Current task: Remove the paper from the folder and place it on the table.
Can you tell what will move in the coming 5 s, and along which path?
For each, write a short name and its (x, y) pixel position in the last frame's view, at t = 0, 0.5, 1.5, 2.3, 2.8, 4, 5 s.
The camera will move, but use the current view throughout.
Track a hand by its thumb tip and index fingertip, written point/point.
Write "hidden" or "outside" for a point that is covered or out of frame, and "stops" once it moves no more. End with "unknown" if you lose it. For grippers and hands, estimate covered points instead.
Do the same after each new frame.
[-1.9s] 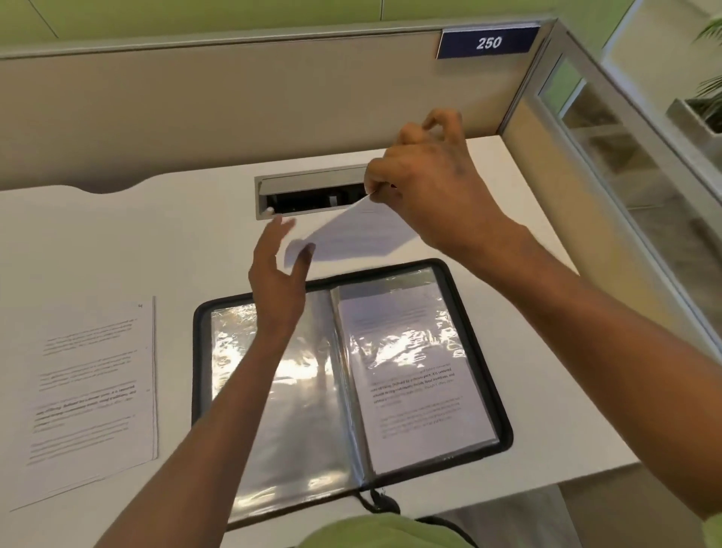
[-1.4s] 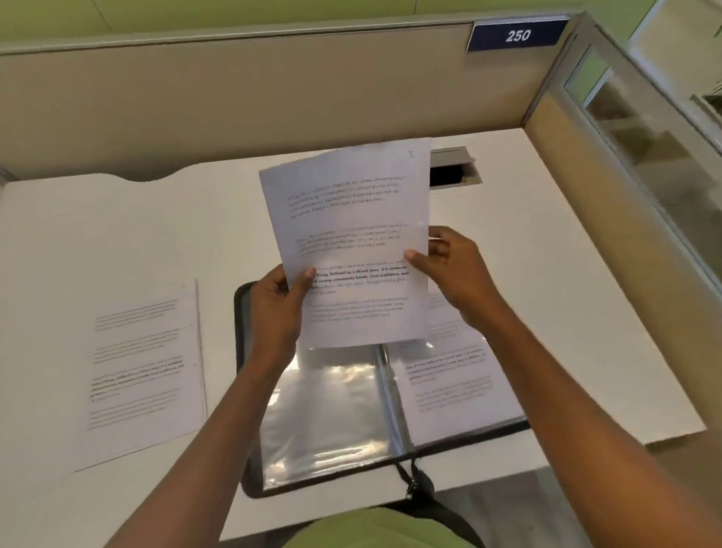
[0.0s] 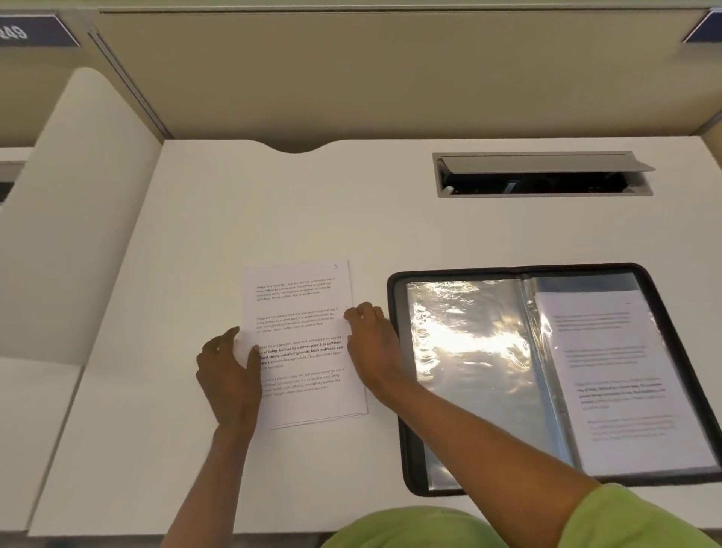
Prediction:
black zip folder with clear sleeves: (551, 376) (551, 376) (551, 376) (573, 387) (543, 379) (542, 381) (546, 375)
left hand: (254, 350)/(237, 333) (271, 349)/(257, 323) (582, 406)/(584, 367) (602, 359)/(583, 342) (493, 353)/(493, 352) (629, 397)/(617, 353) (569, 289)/(570, 282)
right hand: (360, 340)/(349, 322) (327, 366)/(333, 329) (602, 415)/(624, 388) (635, 459)/(650, 404) (560, 469)/(553, 429) (652, 336)/(660, 327) (674, 332)/(673, 328)

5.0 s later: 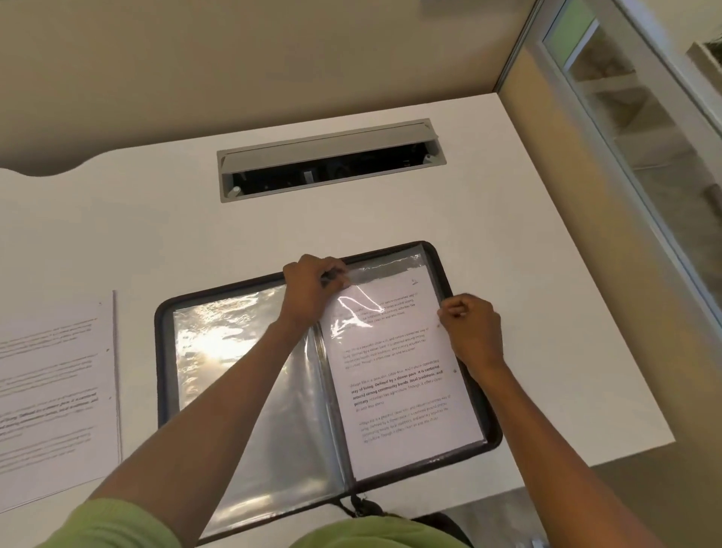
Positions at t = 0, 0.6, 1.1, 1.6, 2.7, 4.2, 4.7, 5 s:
printed sheet numbered 2: (397, 364) (393, 365) (393, 365) (399, 367) (357, 211) (91, 348) (12, 416) (35, 402)
left hand: (348, 283)/(346, 276) (339, 274)/(346, 275) (338, 275)/(344, 272) (330, 291)/(332, 271) (398, 375)/(387, 335) (44, 379)/(47, 365) outside outside
right hand: (441, 311)/(441, 307) (366, 265)/(354, 273) (367, 264)/(356, 273) (370, 289)/(372, 285) (360, 109)/(356, 113) (188, 347)/(186, 346) (95, 399)/(96, 392) (110, 388)/(106, 383)

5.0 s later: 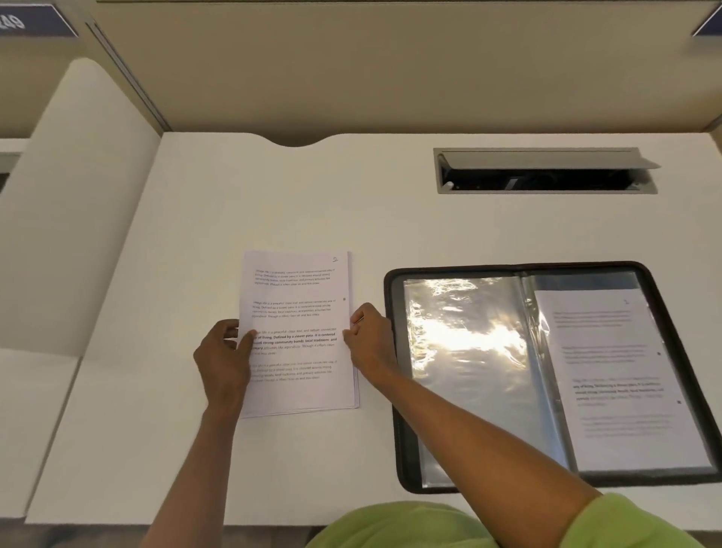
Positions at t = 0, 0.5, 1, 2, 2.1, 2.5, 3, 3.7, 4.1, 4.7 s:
printed sheet numbered 1: (616, 375) (616, 375) (616, 375) (616, 375) (616, 375) (616, 375) (616, 375) (616, 375) (602, 377) (632, 379)
black zip folder with clear sleeves: (547, 375) (547, 375) (547, 375) (547, 375) (547, 375) (554, 379) (547, 380) (565, 382) (565, 386) (576, 377)
left hand: (252, 332)/(242, 327) (254, 337)/(242, 318) (282, 345)/(270, 320) (604, 416)/(603, 375) (605, 415)/(604, 375) (625, 402)/(610, 365) (498, 346)/(503, 348) (546, 371)/(534, 329) (617, 412)/(610, 369) (588, 290)/(576, 254)
right hand: (353, 334)/(354, 329) (341, 339)/(343, 314) (319, 382)/(335, 337) (608, 423)/(638, 396) (634, 430)/(663, 407) (631, 452)/(665, 407) (553, 458)/(547, 419) (647, 376)/(660, 355) (668, 358)/(669, 356) (692, 354)/(694, 358)

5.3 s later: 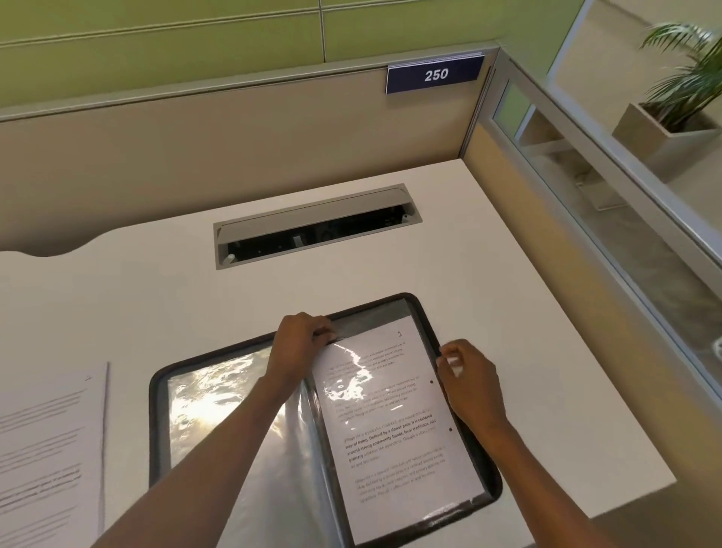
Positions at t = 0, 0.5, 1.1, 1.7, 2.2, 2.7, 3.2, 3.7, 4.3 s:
printed sheet numbered 1: (389, 420) (392, 426) (394, 428) (359, 344) (324, 260) (190, 364) (50, 439) (8, 482) (22, 488)
left hand: (330, 335)/(337, 332) (327, 334)/(335, 336) (323, 338)/(326, 329) (374, 411)/(364, 376) (372, 411)/(366, 376) (227, 353)/(190, 310) (52, 433)/(61, 414) outside outside
right hand: (441, 358)/(442, 352) (360, 315)/(348, 323) (363, 349)/(363, 335) (351, 273)/(346, 273) (337, 186)/(333, 191) (289, 317)/(246, 328) (85, 345)/(116, 282) (112, 456)/(107, 441) (104, 462)/(98, 452)

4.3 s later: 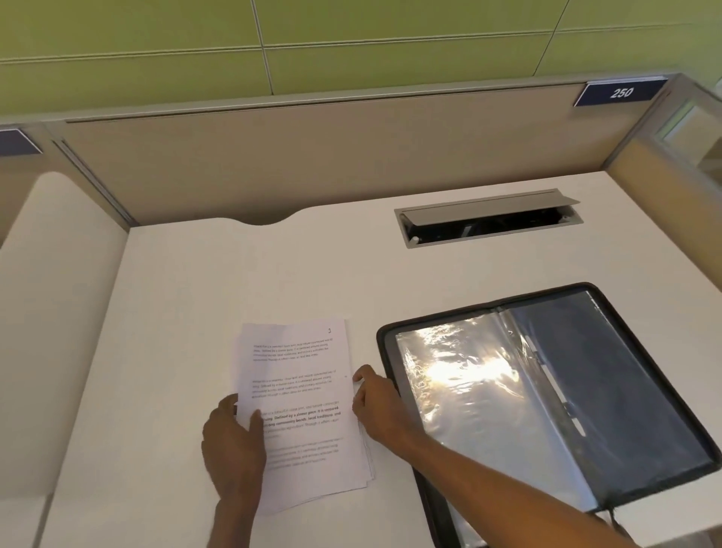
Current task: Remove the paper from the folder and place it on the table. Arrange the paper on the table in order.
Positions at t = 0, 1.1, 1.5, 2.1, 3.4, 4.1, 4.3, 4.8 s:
left hand: (257, 417)/(238, 404) (289, 413)/(268, 389) (426, 393)/(411, 356) (588, 435)/(582, 398) (536, 395)/(527, 383) (469, 422)/(483, 430) (454, 428)/(437, 416) (453, 416)/(435, 419)
right hand: (365, 396)/(356, 388) (348, 424)/(347, 378) (495, 398)/(501, 365) (622, 431)/(626, 400) (629, 447)/(683, 407) (542, 546)/(514, 475) outside/(490, 504) (520, 542)/(496, 480)

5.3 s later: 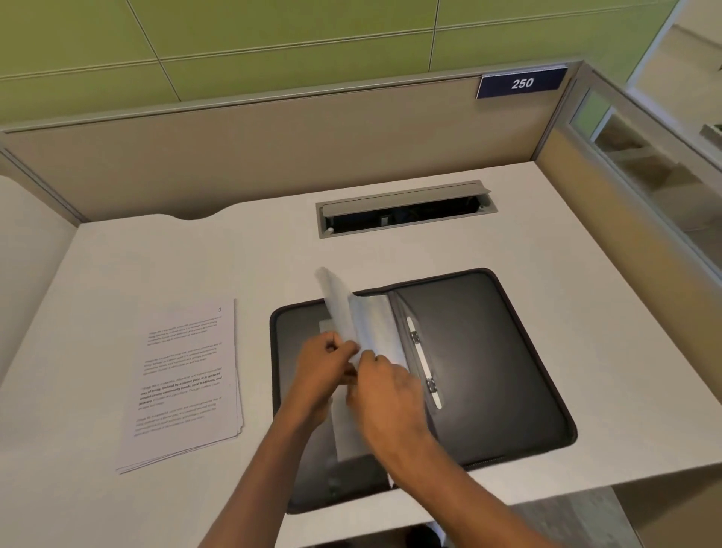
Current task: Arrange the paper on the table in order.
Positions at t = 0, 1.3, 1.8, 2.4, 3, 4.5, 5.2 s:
printed sheet numbered 1: (180, 381) (180, 381) (180, 381) (180, 381) (180, 381) (190, 369) (194, 366)
black zip folder with clear sleeves: (417, 382) (412, 379) (442, 372) (485, 360) (484, 357) (433, 355) (433, 355)
left hand: (357, 347)/(348, 358) (436, 378)/(429, 347) (457, 370)/(448, 338) (501, 356)/(490, 325) (404, 376)/(396, 341) (153, 381)/(134, 364) (143, 372)/(128, 357)
right hand: (353, 372)/(360, 354) (467, 374)/(468, 338) (502, 377)/(502, 342) (547, 364)/(542, 330) (512, 361)/(516, 324) (224, 366)/(236, 347) (236, 346)/(237, 343)

